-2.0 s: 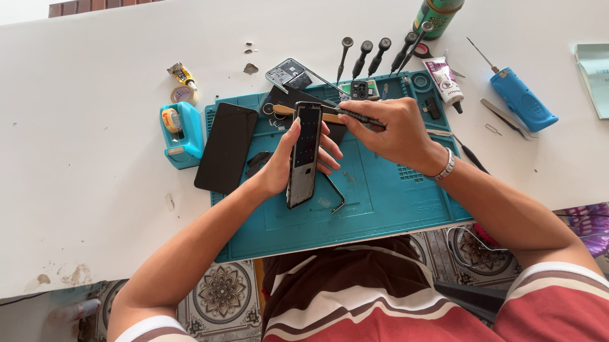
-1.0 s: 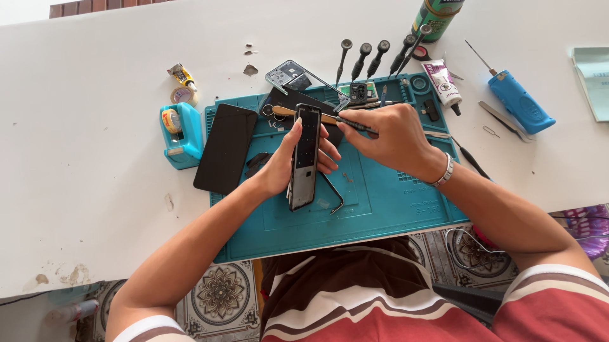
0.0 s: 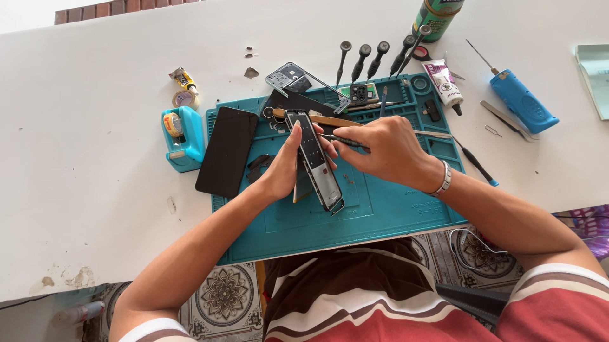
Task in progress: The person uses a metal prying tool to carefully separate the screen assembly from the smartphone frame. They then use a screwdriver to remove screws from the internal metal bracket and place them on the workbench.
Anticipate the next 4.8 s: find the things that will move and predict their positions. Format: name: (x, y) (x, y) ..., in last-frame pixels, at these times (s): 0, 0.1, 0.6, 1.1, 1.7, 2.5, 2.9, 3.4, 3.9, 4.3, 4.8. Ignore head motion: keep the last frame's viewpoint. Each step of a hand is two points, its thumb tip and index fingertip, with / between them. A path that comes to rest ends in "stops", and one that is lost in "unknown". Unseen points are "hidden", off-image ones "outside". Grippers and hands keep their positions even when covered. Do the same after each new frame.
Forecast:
smartphone frame with screen assembly: (314, 160) (314, 160) (318, 163) (315, 160) (317, 158) (317, 159) (316, 161) (306, 159) (299, 153) stops
ribbed metal prying driver: (344, 142) (343, 140) (346, 129) (341, 136) (340, 136) (341, 135) (344, 130) (344, 129) (341, 123) (341, 135) (331, 154)
right hand: (340, 148)/(337, 134) (340, 147)/(337, 132) (338, 135)/(338, 121) (336, 143)/(336, 130) (337, 141)/(335, 127) (335, 141)/(336, 126) (338, 135)/(336, 121) (336, 134)/(334, 116) (339, 132)/(337, 113) (349, 143)/(340, 127) (334, 154)/(344, 144)

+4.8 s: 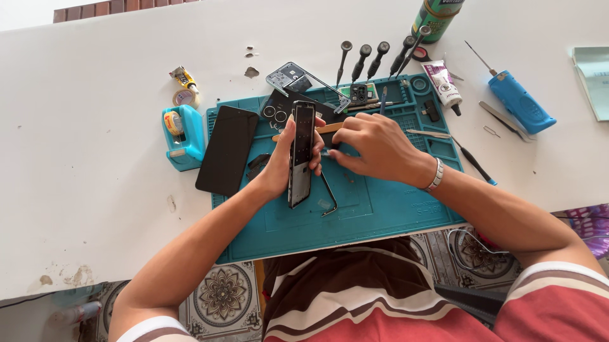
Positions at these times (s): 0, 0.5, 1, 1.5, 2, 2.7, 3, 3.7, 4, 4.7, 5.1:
ribbed metal prying driver: (331, 154) (342, 179) stops
slim gray precision screwdriver: (412, 50) (412, 50) (413, 46) (435, 37) (358, 130) (352, 130) (354, 131) (352, 134) (355, 140) (352, 133) (354, 144)
right hand: (334, 154)/(343, 144) (402, 47)/(436, 37) (397, 44)/(398, 51) (437, 10)/(418, 39) (350, 127)/(349, 123) (342, 134)/(335, 120) (343, 132)/(335, 124) (343, 135)/(339, 133) (343, 137)/(340, 139) (341, 134)/(334, 125) (340, 144)/(340, 144)

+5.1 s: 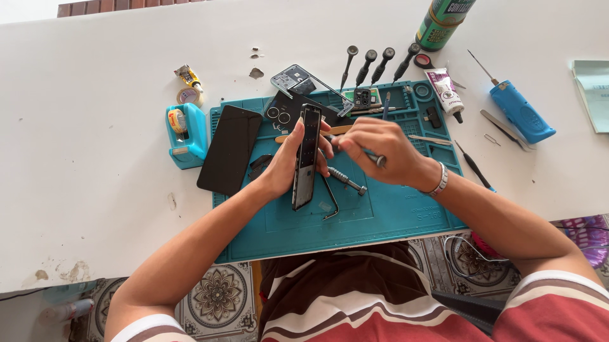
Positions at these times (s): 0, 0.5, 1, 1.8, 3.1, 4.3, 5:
slim gray precision screwdriver: (355, 148) (355, 158) (355, 164) (353, 172) (365, 141) stops
right hand: (341, 147)/(341, 147) (340, 158)/(339, 159) (338, 164)/(339, 168) (335, 181)/(331, 182) (362, 142)/(345, 127) (358, 137)/(344, 125) (359, 136)/(345, 125)

